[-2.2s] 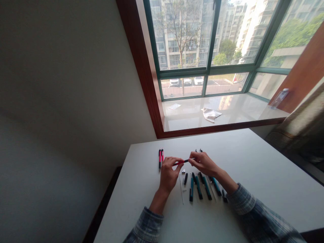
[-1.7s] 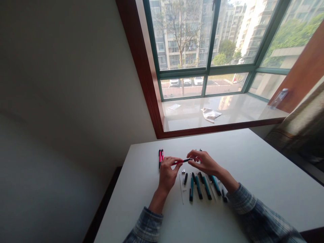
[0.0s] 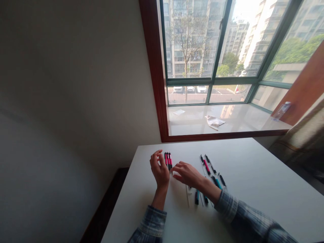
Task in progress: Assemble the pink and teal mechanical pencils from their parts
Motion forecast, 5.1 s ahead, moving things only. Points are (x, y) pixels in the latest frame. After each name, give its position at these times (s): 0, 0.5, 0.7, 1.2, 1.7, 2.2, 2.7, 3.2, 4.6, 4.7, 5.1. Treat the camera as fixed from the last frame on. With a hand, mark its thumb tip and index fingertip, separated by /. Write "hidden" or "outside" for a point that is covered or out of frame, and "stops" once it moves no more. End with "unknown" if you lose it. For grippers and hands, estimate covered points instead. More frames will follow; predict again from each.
black pencil grip section: (202, 159) (202, 159) (202, 159) (202, 159) (203, 154) (186, 161) (186, 161) (187, 163) stops
left hand: (161, 155)/(163, 151) (173, 155)/(174, 153) (175, 155)/(177, 154) (180, 155)/(181, 153) (181, 155)/(182, 154) (193, 161)/(189, 157) (191, 161)/(190, 159) (193, 162)/(192, 159) (196, 164)/(196, 163) stops
right hand: (174, 176)/(171, 173) (208, 160)/(201, 149) (208, 162)/(201, 149) (208, 161)/(201, 149) (207, 157)/(202, 147) (194, 167)/(192, 149) (202, 151)/(202, 152) (198, 160)/(195, 157) (198, 160)/(199, 169) (198, 160)/(199, 169) (198, 162)/(197, 164)

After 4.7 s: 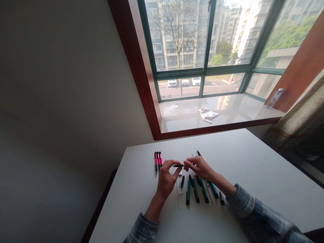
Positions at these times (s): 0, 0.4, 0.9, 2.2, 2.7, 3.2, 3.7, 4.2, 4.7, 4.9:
black pencil grip section: (178, 165) (177, 166) (179, 162) (174, 158) (176, 160) (169, 160) (174, 160) (179, 164) stops
pink pencil barrel: hidden hidden hidden (181, 166) (180, 168) (176, 164) (176, 160) (181, 163) stops
silver cone tip: (183, 165) (182, 165) (179, 158) (173, 154) (175, 156) hidden hidden hidden hidden hidden
left hand: (182, 167)/(182, 165) (181, 166)/(181, 165) (182, 166)/(182, 162) (177, 162)/(175, 159) (180, 163)/(180, 159) (175, 162)/(174, 160) (178, 163)/(177, 159) (182, 166)/(182, 162) (183, 167)/(184, 164) (181, 166)/(181, 162)
right hand: (184, 162)/(186, 171) (183, 165)/(183, 167) (180, 171)/(181, 172) (182, 177)/(177, 154) (180, 179)/(174, 157) (196, 160)/(195, 157) (192, 156)/(191, 156) (188, 158)/(183, 156) (185, 166)/(183, 162) (189, 159)/(191, 159)

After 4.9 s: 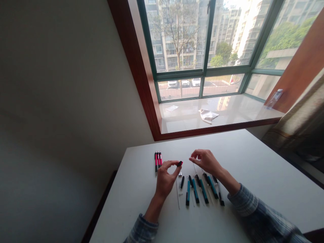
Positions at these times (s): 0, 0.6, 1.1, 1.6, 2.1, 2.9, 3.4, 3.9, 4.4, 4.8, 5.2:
thin white refill tube: (194, 166) (187, 155) (187, 154) (183, 160) (175, 159) (180, 156) (180, 155) (179, 155) (184, 158) stops
small metal spring: hidden hidden hidden hidden hidden hidden hidden hidden (193, 148) (190, 153) (187, 155)
right hand: (189, 159)/(191, 160) (190, 156)/(190, 157) (186, 156)/(186, 155) (187, 161)/(183, 157) (194, 156)/(191, 158) (198, 153)/(198, 154) (194, 155)/(193, 156) (190, 157)/(190, 160) (194, 148)/(193, 146) (191, 152)/(190, 150) (189, 156)/(188, 153)

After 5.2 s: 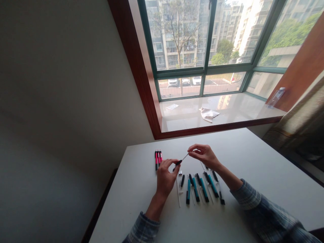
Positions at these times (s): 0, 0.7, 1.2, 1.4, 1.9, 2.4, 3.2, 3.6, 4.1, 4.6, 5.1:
black pencil grip section: (178, 163) (188, 153) (193, 151) (193, 151) (193, 152) (190, 156) (186, 161) (186, 160) (185, 161) stops
pink pencil barrel: (180, 163) (181, 165) (173, 162) (173, 162) (173, 162) (175, 163) (178, 164) stops
right hand: (190, 155)/(188, 152) (190, 153)/(189, 150) (191, 153)/(190, 150) (192, 154)/(190, 151) (191, 155)/(189, 152) (190, 159)/(187, 156) (186, 162)/(186, 162) (189, 161)/(187, 159) (188, 162)/(187, 159) (187, 163)/(189, 163) (186, 163)/(189, 164)

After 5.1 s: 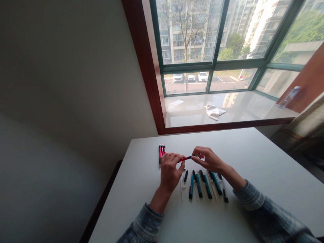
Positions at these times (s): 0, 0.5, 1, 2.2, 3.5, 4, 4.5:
black pencil grip section: (189, 157) (189, 157) (189, 157) (181, 168) (167, 162) stops
pink pencil barrel: (182, 159) (182, 159) (183, 158) (175, 160) (167, 153) stops
silver cone tip: hidden hidden hidden (183, 172) (167, 169) (167, 169) hidden
black pencil grip section: hidden hidden hidden (205, 155) hidden (204, 151) (196, 149)
left hand: (184, 161)/(186, 159) (184, 160)/(186, 160) (184, 160)/(185, 157) (171, 155)/(171, 147) (150, 151)/(151, 148) (162, 151)/(163, 148) (178, 154)/(176, 151)
right hand: (192, 158)/(194, 159) (192, 158)/(194, 159) (192, 153)/(196, 159) (189, 186)/(183, 177) (185, 158)/(179, 152) (206, 155)/(199, 143) (198, 156)/(193, 141)

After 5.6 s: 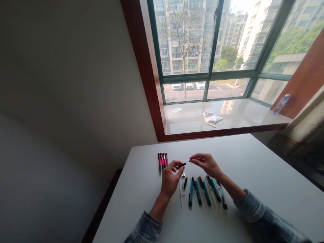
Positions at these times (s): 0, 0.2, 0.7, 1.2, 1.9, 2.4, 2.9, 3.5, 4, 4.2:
black pencil grip section: (181, 165) (182, 166) (183, 166) (183, 167) (185, 166) (176, 160) (176, 159) (178, 160) (181, 161) (182, 160)
silver cone tip: (190, 161) (188, 162) (188, 164) (188, 165) (190, 166) (173, 158) (174, 156) (177, 155) (180, 156) (181, 156)
white pencil barrel with black end: (208, 167) (208, 167) (208, 167) (208, 167) (208, 167) (208, 167) (208, 167) (208, 167) (210, 166) (210, 160)
left hand: (184, 167)/(184, 165) (185, 167)/(184, 165) (185, 167)/(185, 166) (186, 167)/(186, 166) (187, 168)/(186, 164) (179, 161)/(180, 160) (181, 163)/(179, 160) (183, 164)/(182, 160) (186, 165)/(185, 161) (186, 165)/(186, 162)
right hand: (191, 160)/(189, 159) (188, 163)/(187, 161) (188, 163)/(187, 163) (189, 164)/(189, 165) (189, 163)/(192, 173) (202, 159)/(199, 153) (207, 167)/(201, 155) (204, 161)/(201, 158) (205, 157)/(203, 156) (205, 152)/(205, 151)

